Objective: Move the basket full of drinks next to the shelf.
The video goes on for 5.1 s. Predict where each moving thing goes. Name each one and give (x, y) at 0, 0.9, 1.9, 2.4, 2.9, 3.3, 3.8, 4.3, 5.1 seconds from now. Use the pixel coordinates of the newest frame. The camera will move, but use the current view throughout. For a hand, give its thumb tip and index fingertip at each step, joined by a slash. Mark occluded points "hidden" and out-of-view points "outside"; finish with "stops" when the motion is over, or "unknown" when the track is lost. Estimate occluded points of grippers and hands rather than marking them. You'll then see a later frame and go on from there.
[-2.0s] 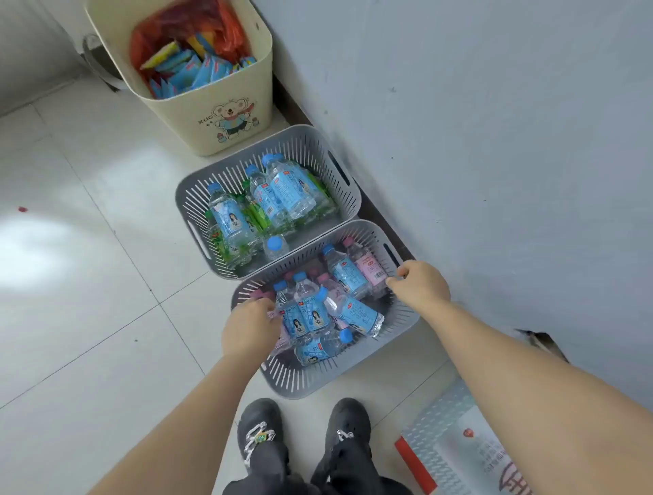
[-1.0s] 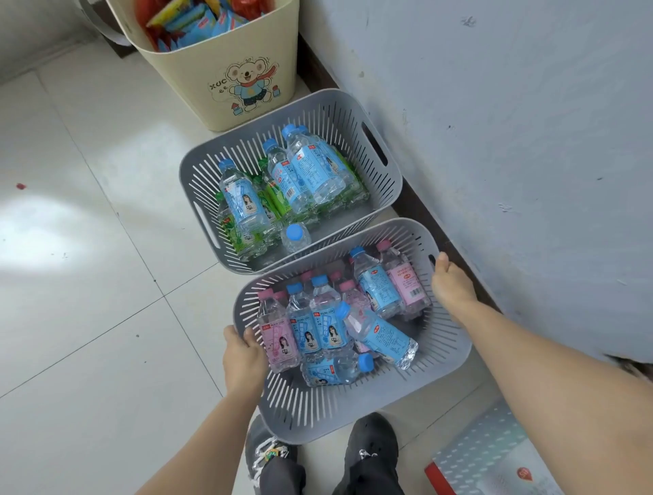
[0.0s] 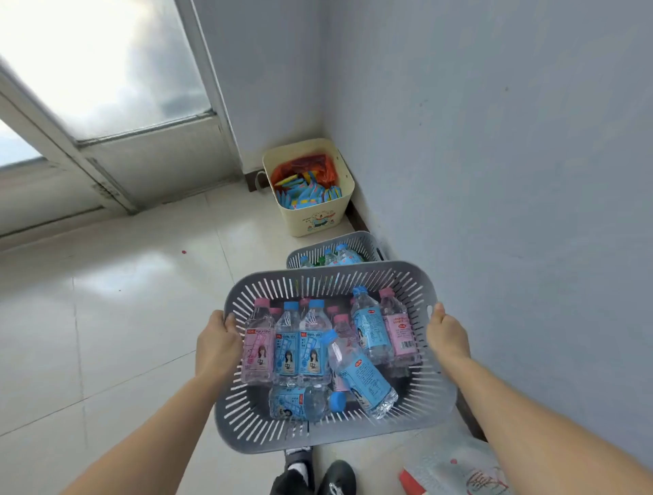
gray basket of pink and blue bottles: (335, 355) outside hidden hidden hidden hidden hidden hidden hidden
left hand: (229, 311)/(235, 322) (242, 352)/(233, 368) unknown
right hand: (440, 302)/(433, 321) outside unknown

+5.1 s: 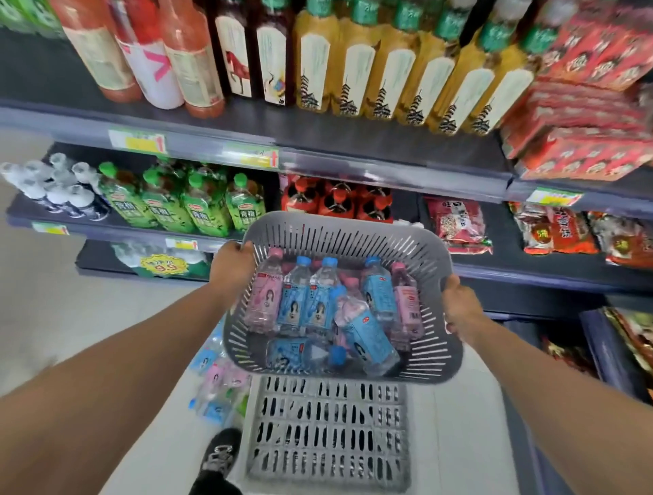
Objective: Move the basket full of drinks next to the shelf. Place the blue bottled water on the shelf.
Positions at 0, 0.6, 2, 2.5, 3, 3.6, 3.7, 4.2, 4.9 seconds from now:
right hand: (452, 278)/(439, 297) (444, 265)/(436, 291) unknown

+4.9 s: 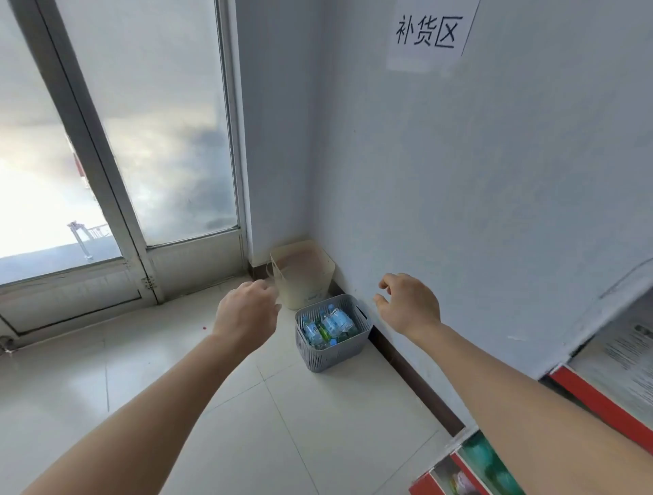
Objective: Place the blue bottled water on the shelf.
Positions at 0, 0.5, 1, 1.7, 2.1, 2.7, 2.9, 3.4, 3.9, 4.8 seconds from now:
gray basket of green and blue bottles: (333, 332) (333, 332) (333, 332) (334, 331) (334, 335) (330, 315) (334, 294) (352, 270) (373, 308) outside
blue-label water bottle: (311, 333) (311, 333) (311, 333) (311, 333) (312, 332) (304, 306) (308, 283) (327, 251) (349, 271) outside
blue-label water bottle: (341, 320) (341, 320) (341, 320) (341, 320) (340, 320) (341, 299) (346, 280) (368, 261) (394, 303) outside
blue-label water bottle: (330, 326) (330, 326) (330, 326) (330, 326) (329, 325) (328, 304) (332, 283) (353, 260) (376, 295) outside
blue-label water bottle: hidden hidden (346, 316) (346, 316) (345, 316) (350, 299) (356, 281) (380, 266) (407, 319) outside
left hand: (281, 298)/(272, 297) (310, 251)/(307, 255) (312, 272)/(310, 276) (305, 326)/(300, 323) (299, 327)/(303, 333) (287, 290)/(289, 301) (290, 266)/(291, 278) (310, 230)/(310, 243) (339, 243)/(336, 253) (430, 449)/(409, 458)
right hand: (377, 290)/(382, 282) (371, 248)/(374, 248) (365, 266)/(367, 268) (356, 308)/(363, 305) (359, 303)/(362, 314) (368, 285)/(367, 299) (377, 266)/(377, 284) (410, 257)/(403, 269) (450, 308)/(440, 332) outside

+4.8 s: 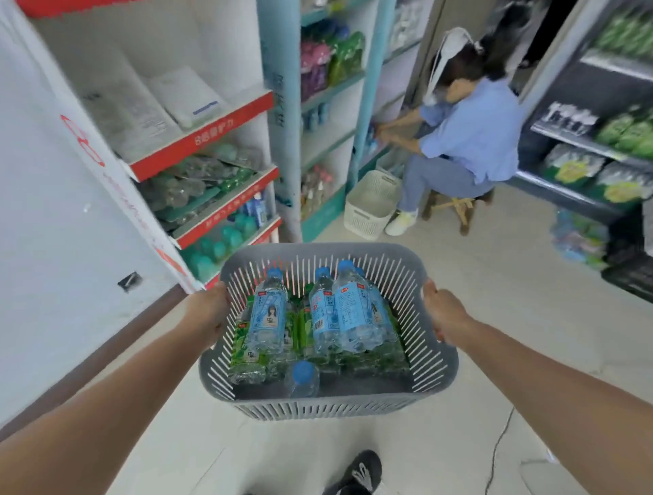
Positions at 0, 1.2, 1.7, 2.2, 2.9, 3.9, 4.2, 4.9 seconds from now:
gray basket of green and blue bottles: (328, 331) outside outside outside outside outside outside outside
blue-label water bottle: (267, 313) (632, 201) outside outside outside outside outside outside
blue-label water bottle: (355, 307) outside outside outside outside outside outside outside
blue-label water bottle: (323, 312) outside outside outside outside outside outside outside
blue-label water bottle: (380, 311) outside outside outside outside outside outside outside
left hand: (219, 283)/(229, 301) (621, 166)/(622, 173) outside outside outside outside outside outside
right hand: (431, 278)/(424, 311) outside outside outside outside outside outside outside

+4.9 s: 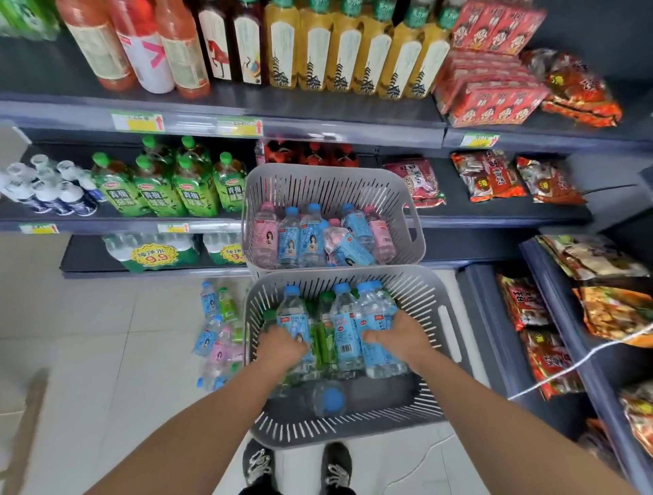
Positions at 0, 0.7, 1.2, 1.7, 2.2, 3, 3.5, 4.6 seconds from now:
blue-label water bottle: (294, 327) (285, 273) (156, 175) (33, 43) outside outside outside outside
blue-label water bottle: (377, 330) (337, 265) (235, 166) (146, 66) outside outside outside outside
left hand: (309, 345)/(286, 341) (291, 297)/(274, 290) outside outside outside outside outside outside
right hand: (360, 337)/(381, 326) (298, 284)/(313, 269) (79, 148)/(93, 158) outside outside outside outside outside

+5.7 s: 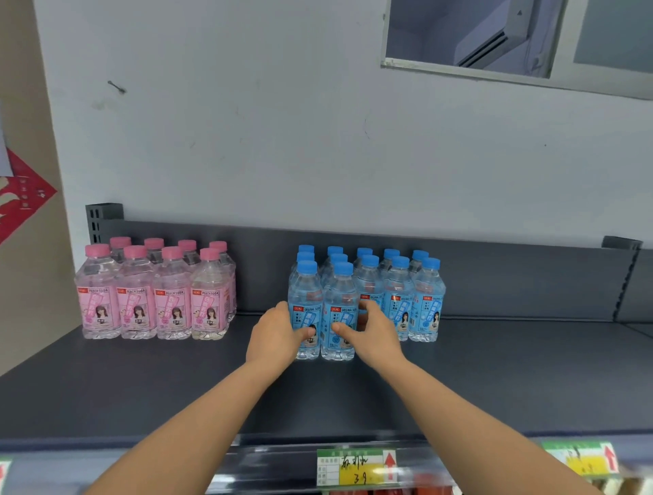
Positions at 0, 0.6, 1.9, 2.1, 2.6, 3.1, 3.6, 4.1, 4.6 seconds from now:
left hand: (312, 326)/(297, 313) (366, 386)/(346, 366) outside outside unknown
right hand: (332, 323)/(355, 300) (469, 421)/(460, 402) unknown

